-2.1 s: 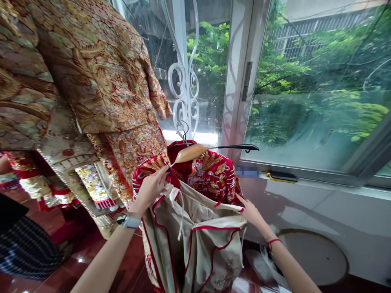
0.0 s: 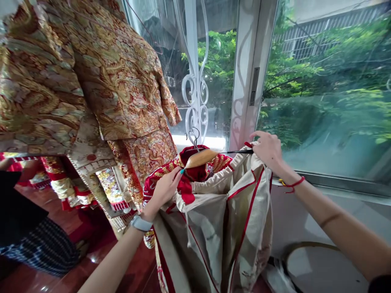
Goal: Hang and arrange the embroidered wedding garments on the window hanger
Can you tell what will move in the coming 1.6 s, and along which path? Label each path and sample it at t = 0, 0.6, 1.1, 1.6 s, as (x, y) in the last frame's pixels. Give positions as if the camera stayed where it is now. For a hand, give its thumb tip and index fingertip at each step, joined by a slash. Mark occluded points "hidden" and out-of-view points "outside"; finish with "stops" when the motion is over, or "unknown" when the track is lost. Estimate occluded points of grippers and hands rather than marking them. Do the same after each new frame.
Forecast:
cream skirt with red trim: (211, 228) (204, 222) (207, 215) (213, 227)
left hand: (181, 172)/(183, 171) (206, 155)/(197, 157) (208, 154)/(197, 158) (204, 156)/(194, 158)
right hand: (258, 146)/(250, 139) (246, 155)/(240, 152) (239, 132)/(236, 126) (219, 178)/(212, 157)

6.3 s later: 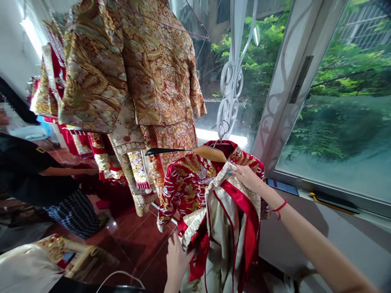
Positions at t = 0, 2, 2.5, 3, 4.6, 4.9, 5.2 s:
cream skirt with red trim: (220, 232) (210, 234) (206, 218) (210, 208) (215, 221) (213, 218) (210, 215)
wooden hanger with black arms: (211, 153) (213, 156) (215, 155) (214, 158) (219, 156) stops
right hand: (229, 171)/(233, 176) (236, 170)/(237, 175) (234, 170)/(233, 174) (236, 170)/(235, 172) (243, 162)/(242, 163) stops

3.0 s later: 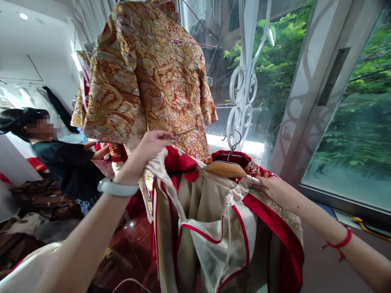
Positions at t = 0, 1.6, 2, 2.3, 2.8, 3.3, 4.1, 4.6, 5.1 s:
cream skirt with red trim: (220, 232) (227, 246) (224, 241) (220, 240) (220, 243) (227, 249) (221, 241) (222, 243) (222, 248)
left hand: (175, 145)/(178, 143) (183, 180)/(187, 183) unknown
right hand: (252, 185)/(251, 187) (261, 176)/(259, 177) (261, 176)/(258, 177) (260, 178)/(256, 178) (265, 180)/(251, 166) (263, 181)/(248, 164) (235, 141)/(230, 133) (243, 169)/(240, 164) (223, 164)/(226, 166)

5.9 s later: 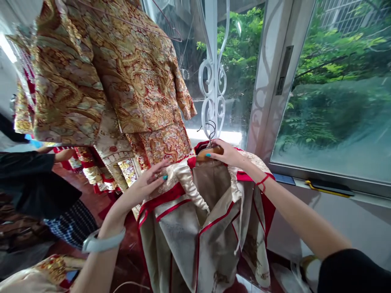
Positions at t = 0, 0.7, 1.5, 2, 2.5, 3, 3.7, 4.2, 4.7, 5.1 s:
cream skirt with red trim: (205, 226) (208, 221) (212, 228) (212, 229) (202, 224) (215, 226) (212, 233) (209, 221) (205, 231) (211, 220)
wooden hanger with black arms: (209, 153) (212, 153) (212, 153) (213, 156) (213, 156) (210, 158) (201, 159) (203, 160) (208, 155) (208, 155)
left hand: (168, 178)/(171, 165) (171, 184)/(172, 177) (158, 201)/(165, 193) unknown
right hand: (208, 155)/(210, 148) (270, 156)/(257, 145) (235, 157)/(234, 146) (233, 158)/(229, 151) (236, 160)/(230, 160) (235, 162)/(227, 155) (211, 156)/(202, 151) (173, 163)/(174, 166) (172, 173)/(168, 171) (263, 189)/(271, 171)

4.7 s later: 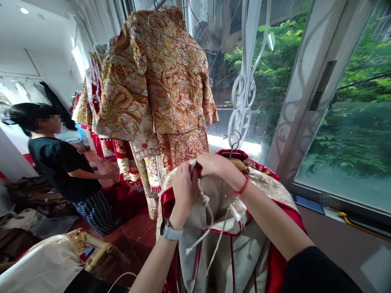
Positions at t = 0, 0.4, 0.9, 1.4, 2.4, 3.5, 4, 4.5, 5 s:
cream skirt with red trim: (223, 236) (229, 227) (229, 220) (235, 226) (228, 222) (226, 222) (225, 229) (221, 228) (220, 224)
left hand: (193, 170)/(196, 171) (190, 172)/(191, 165) (196, 169)/(193, 162) (198, 170)/(197, 167) (203, 168)/(206, 161) (222, 225)/(216, 219) unknown
right hand: (196, 174)/(193, 171) (288, 208)/(299, 190) (308, 189)/(292, 176) (287, 183)/(275, 175) (265, 180)/(259, 174) (230, 222)/(227, 214) (237, 230)/(233, 226) (247, 237)/(239, 234) (246, 235)/(238, 237)

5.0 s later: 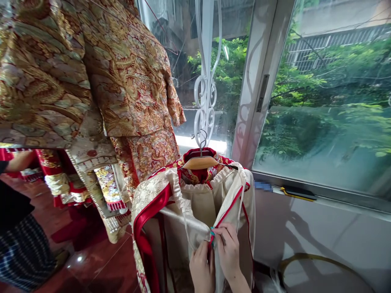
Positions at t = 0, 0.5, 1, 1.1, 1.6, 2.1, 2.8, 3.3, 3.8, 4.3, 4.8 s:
cream skirt with red trim: (194, 228) (200, 232) (202, 228) (201, 227) (205, 218) (206, 216) (208, 216) (226, 218) (212, 215) (206, 220) (219, 215)
left hand: (210, 248)/(214, 252) (202, 244)/(208, 243) (198, 238)/(200, 234) (200, 230)/(202, 226) (227, 170)/(223, 171) (227, 168)/(223, 172) (229, 168)/(227, 172) (235, 162)/(232, 164) (231, 161)/(229, 159) (229, 160)/(228, 162) (232, 157)/(231, 161)
right hand: (219, 231)/(212, 235) (212, 190)/(205, 194) (248, 198)/(245, 195) (261, 190)/(259, 186) (256, 188)/(250, 180) (258, 190)/(253, 180) (271, 186)/(258, 179) (310, 167)/(289, 158) (255, 186)/(260, 167) (254, 167)/(247, 162) (269, 153)/(257, 154)

